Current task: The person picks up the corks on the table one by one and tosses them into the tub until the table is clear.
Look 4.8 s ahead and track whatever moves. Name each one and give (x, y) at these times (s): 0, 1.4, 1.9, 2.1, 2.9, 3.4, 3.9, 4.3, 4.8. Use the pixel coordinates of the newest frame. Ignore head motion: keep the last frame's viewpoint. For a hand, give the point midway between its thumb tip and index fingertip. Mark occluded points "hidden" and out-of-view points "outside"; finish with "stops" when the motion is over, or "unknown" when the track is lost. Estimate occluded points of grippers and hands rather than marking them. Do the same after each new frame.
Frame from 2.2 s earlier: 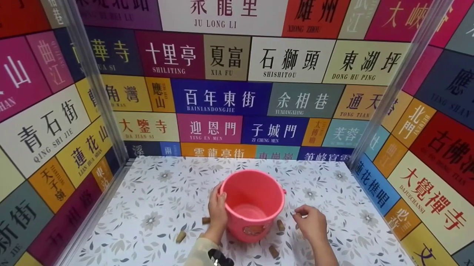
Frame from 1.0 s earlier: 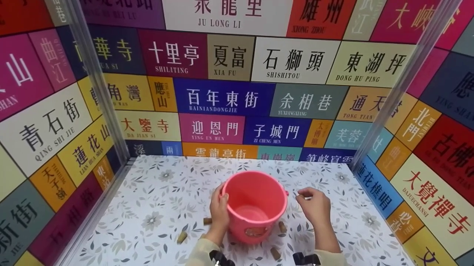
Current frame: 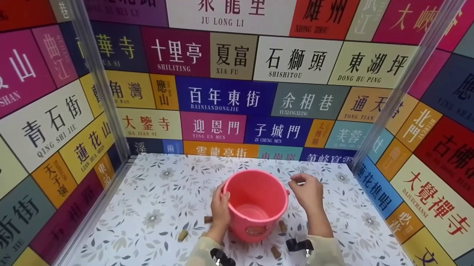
brown cork: (301, 183) (277, 178) (270, 180) (268, 181) (264, 184) (265, 184) (266, 185) (266, 185) hidden
right hand: (296, 177) (271, 174) (266, 176) (264, 176) (261, 179) (261, 180) stops

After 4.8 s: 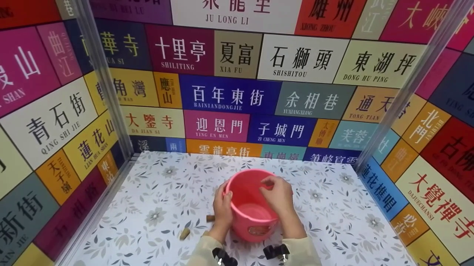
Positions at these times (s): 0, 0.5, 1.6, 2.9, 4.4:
right hand: (266, 182) (272, 181) (295, 182) (302, 198) (282, 228)

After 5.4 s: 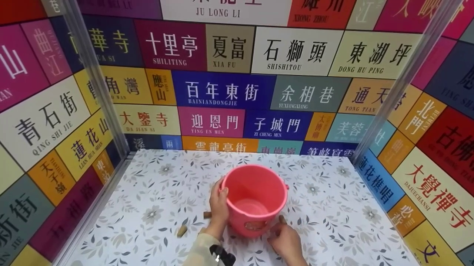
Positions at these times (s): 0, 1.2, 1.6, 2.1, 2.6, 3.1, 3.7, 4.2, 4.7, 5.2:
brown cork: hidden (274, 244) (274, 244) (274, 243) (277, 239) (280, 231) (285, 222) (293, 214) (299, 206) (301, 197)
right hand: (274, 233) (276, 240) (276, 240) (277, 240) (277, 238) (279, 231) (285, 221) (291, 212) (297, 202) (299, 194)

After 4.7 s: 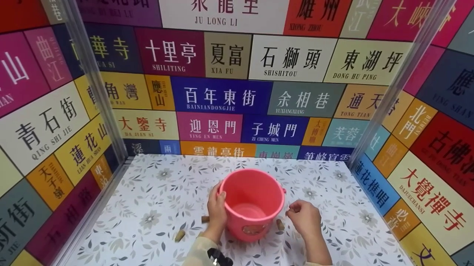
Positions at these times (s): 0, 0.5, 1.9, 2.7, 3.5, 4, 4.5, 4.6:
brown cork: (295, 209) (298, 200) (295, 187) (288, 184) (279, 180) (272, 180) (264, 181) (262, 181)
right hand: (294, 206) (295, 197) (292, 182) (285, 180) (275, 176) (268, 177) (261, 178) (260, 178)

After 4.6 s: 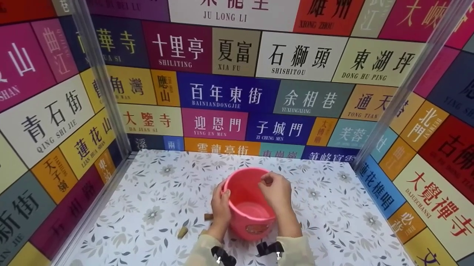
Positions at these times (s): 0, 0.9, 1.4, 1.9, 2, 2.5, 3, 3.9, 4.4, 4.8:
brown cork: (267, 180) (265, 183) (251, 212) stops
right hand: (265, 178) (264, 179) (266, 179) (276, 177) (279, 177) (289, 177) (297, 182) (296, 195) (295, 203) (292, 208)

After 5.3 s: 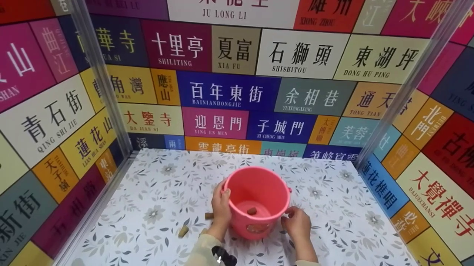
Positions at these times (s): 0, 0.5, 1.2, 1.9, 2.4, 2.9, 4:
brown cork: (284, 223) (284, 223) (284, 220) (284, 219) (285, 219) (286, 218) (294, 206)
right hand: (288, 212) (288, 213) (287, 213) (286, 214) (285, 215) (285, 214) (294, 200)

